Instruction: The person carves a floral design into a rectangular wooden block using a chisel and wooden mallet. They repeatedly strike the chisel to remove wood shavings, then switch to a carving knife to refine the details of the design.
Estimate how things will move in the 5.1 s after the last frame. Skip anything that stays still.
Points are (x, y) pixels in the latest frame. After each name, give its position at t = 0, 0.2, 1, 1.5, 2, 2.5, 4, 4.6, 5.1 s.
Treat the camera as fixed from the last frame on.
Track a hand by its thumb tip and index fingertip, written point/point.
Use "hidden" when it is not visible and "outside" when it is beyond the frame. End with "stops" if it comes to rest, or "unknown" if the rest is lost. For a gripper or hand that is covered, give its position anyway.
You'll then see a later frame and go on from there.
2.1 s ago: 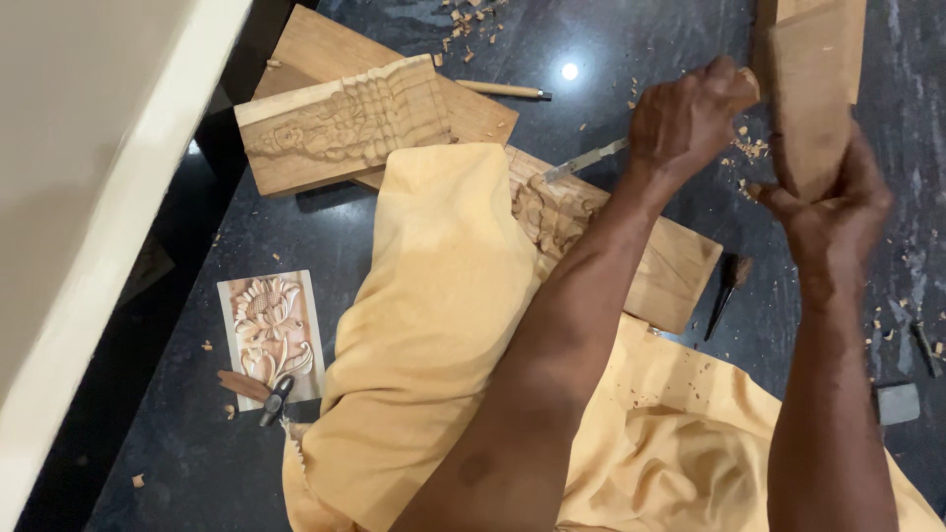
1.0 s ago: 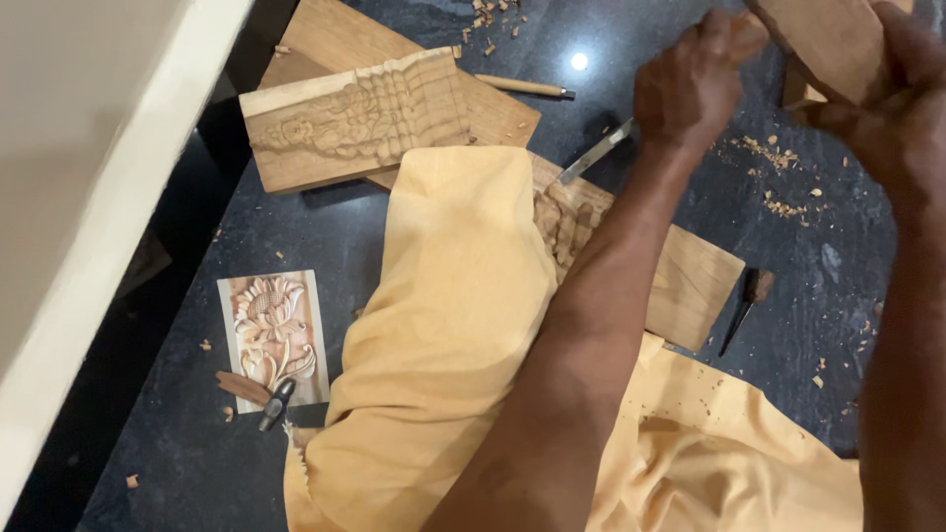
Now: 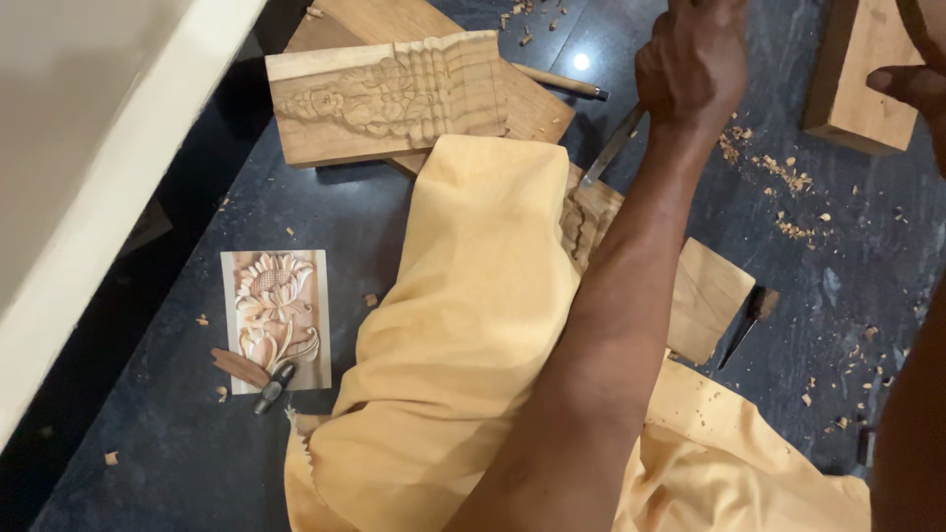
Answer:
flat steel chisel with wooden handle: (647, 100) (645, 98) (639, 102) (739, 180) (857, 270) (804, 346) (754, 441) (708, 372) (760, 423)
narrow wooden block mallet: (927, 27) (934, 12) (811, 1) (940, 63) (765, 381) (831, 381) (843, 364) stops
left hand: outside outside outside outside outside (827, 418)/(915, 412) (500, 238)/(490, 235) (578, 215)/(570, 215) (521, 252)/(514, 246)
right hand: (858, 80)/(871, 43) (849, 72)/(865, 34) (816, 71)/(836, 38) (847, 141)/(886, 115) (718, 377)/(725, 383) (781, 349)/(785, 365) (763, 423)/(750, 399) (706, 359)/(700, 343) (777, 409)/(753, 388)

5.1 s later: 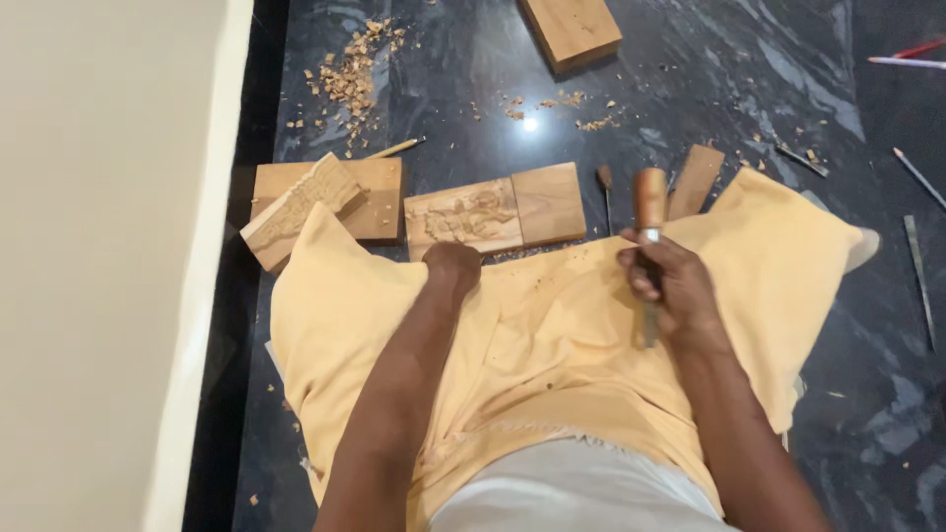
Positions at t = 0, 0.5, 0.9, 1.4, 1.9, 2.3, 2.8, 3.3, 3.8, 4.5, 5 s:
flat steel chisel with wooden handle: (650, 254) (856, 332) hidden hidden hidden hidden hidden hidden hidden hidden hidden
rectangular wooden block with partly carved relief: (495, 214) (495, 214) (495, 214) (497, 214) (517, 145) (512, 198) (519, 194) (522, 169) (517, 192) (504, 208) (498, 202)
left hand: (466, 263)/(464, 264) (469, 253)/(470, 257) (360, 199)/(367, 192) (323, 206)/(325, 193) (326, 205)/(330, 192) (325, 200)/(331, 190) (321, 201)/(323, 189) (323, 200)/(327, 189) (334, 197)/(337, 183) (403, 177)/(395, 167) (437, 188)/(420, 190)
right hand: (647, 237)/(630, 237) (837, 344)/(857, 334) (777, 296)/(823, 265) (476, 277)/(458, 196) (510, 153)/(510, 112) (511, 204)/(505, 192) (516, 202)/(512, 173) (520, 179)/(509, 164) (529, 235)/(554, 146) (511, 266)/(534, 179) (521, 253)/(524, 163)

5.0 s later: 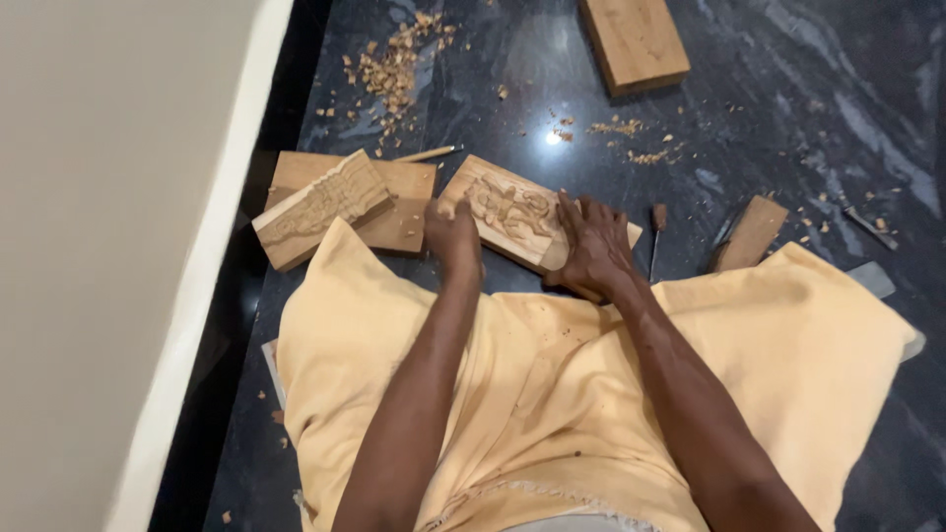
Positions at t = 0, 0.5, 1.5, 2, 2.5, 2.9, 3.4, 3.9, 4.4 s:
flat steel chisel with wooden handle: hidden outside outside (840, 436) (628, 328) (638, 359) (745, 352) (722, 356) (702, 368)
rectangular wooden block with partly carved relief: (532, 226) (552, 270) (576, 305) (584, 299) (584, 299) (584, 299) (579, 297) (589, 278) (601, 280)
left hand: (467, 202)/(448, 200) (530, 237)/(521, 260) (551, 268)/(548, 295) (552, 243)/(546, 248) (634, 265)/(652, 255) (590, 234)/(612, 230) (565, 241)/(560, 253) (583, 206)/(586, 198) (617, 170)/(587, 117)
right hand: (549, 284)/(565, 188) (551, 325)/(598, 260) outside outside (662, 364)/(669, 327) (636, 396)/(646, 365) (704, 386)/(743, 360) (715, 402)/(735, 360) (691, 408)/(707, 369)

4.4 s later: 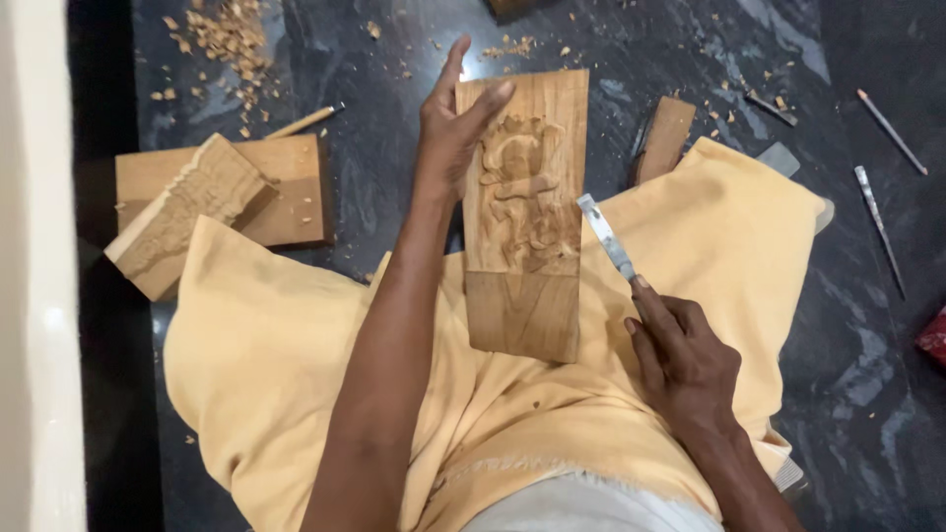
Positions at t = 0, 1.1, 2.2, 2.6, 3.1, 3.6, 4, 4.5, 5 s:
flat steel chisel with wooden handle: (634, 284) (631, 283) (635, 285) (639, 293) (636, 289) (622, 274) (657, 294) (638, 290) (629, 276)
rectangular wooden block with partly carved relief: (523, 216) (539, 224) (541, 224) (541, 225) (543, 224) (539, 219) (545, 223) (543, 223) (537, 221)
left hand: (511, 92)/(467, 36) (521, 78)/(520, 93) (523, 74)/(521, 85) (527, 71)/(522, 84) (528, 76)/(524, 94) (513, 72)/(510, 90) (524, 75)/(523, 90) (524, 74)/(521, 89) (513, 69)/(509, 90)
right hand: (631, 325)/(639, 283) (633, 320)/(630, 278) (637, 317)/(630, 278) (639, 331)/(636, 289) (640, 333)/(632, 285) (628, 311)/(621, 268) (654, 334)/(658, 291) (644, 332)/(634, 287) (632, 315)/(625, 273)

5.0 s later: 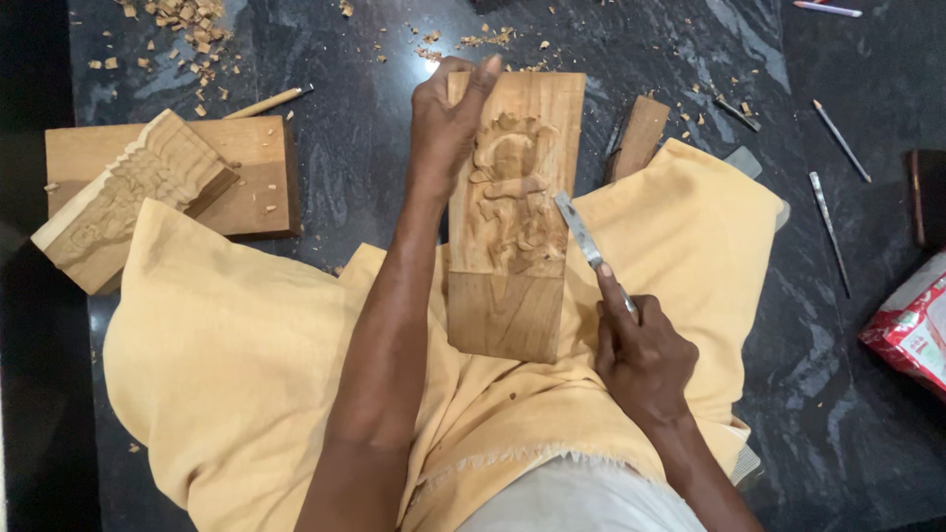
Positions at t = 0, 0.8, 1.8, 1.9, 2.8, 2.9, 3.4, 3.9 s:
flat steel chisel with wooden handle: (606, 272) (593, 267) (587, 265) (587, 267) (581, 256) (581, 265) (580, 262) (565, 221)
rectangular wooden block with partly carved relief: (514, 216) (503, 220) (505, 226) stops
left hand: (496, 58)/(490, 80) (474, 77)/(472, 96) (476, 84)/(470, 108) (474, 84)/(470, 108) (471, 90)/(464, 115) (469, 92)/(460, 115) (464, 95)/(456, 120) (456, 94)/(450, 116)
right hand: (607, 311)/(603, 269) (596, 312)/(593, 262) (588, 313)/(586, 259) (588, 316)/(586, 260) (578, 297)/(578, 244) (579, 309)/(582, 257) (574, 305)/(577, 252) (559, 260)/(561, 212)

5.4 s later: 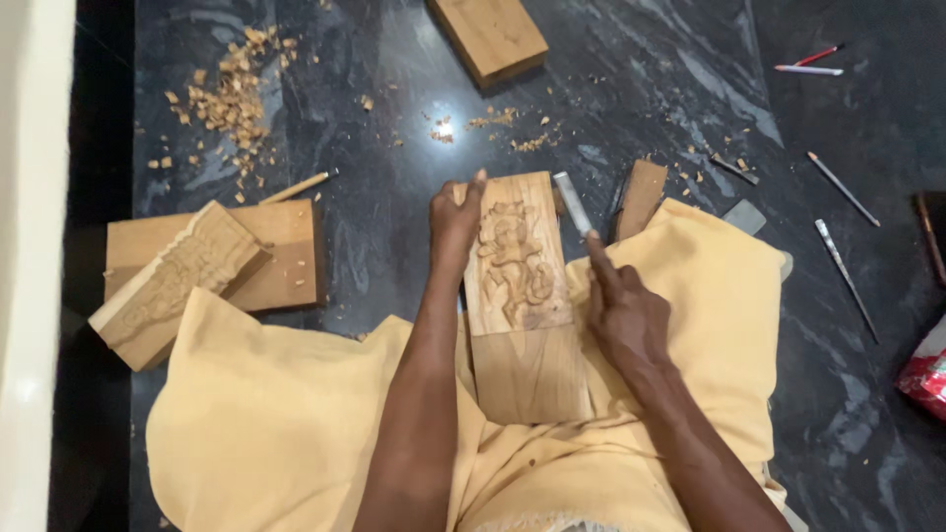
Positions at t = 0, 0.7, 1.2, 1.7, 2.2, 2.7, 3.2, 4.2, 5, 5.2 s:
flat steel chisel with wooden handle: (597, 247) (594, 310) (607, 319) (613, 320) (602, 304) (614, 298) (606, 285) (620, 292) (621, 268) (623, 285)
right hand: (592, 276)/(590, 233) (592, 352)/(591, 305) (614, 358)/(602, 312) (621, 363)/(610, 314) (606, 343)/(599, 295) (619, 339)/(610, 293) (612, 323)/(602, 279) (642, 325)/(614, 288) (646, 301)/(616, 265) (639, 317)/(617, 280)

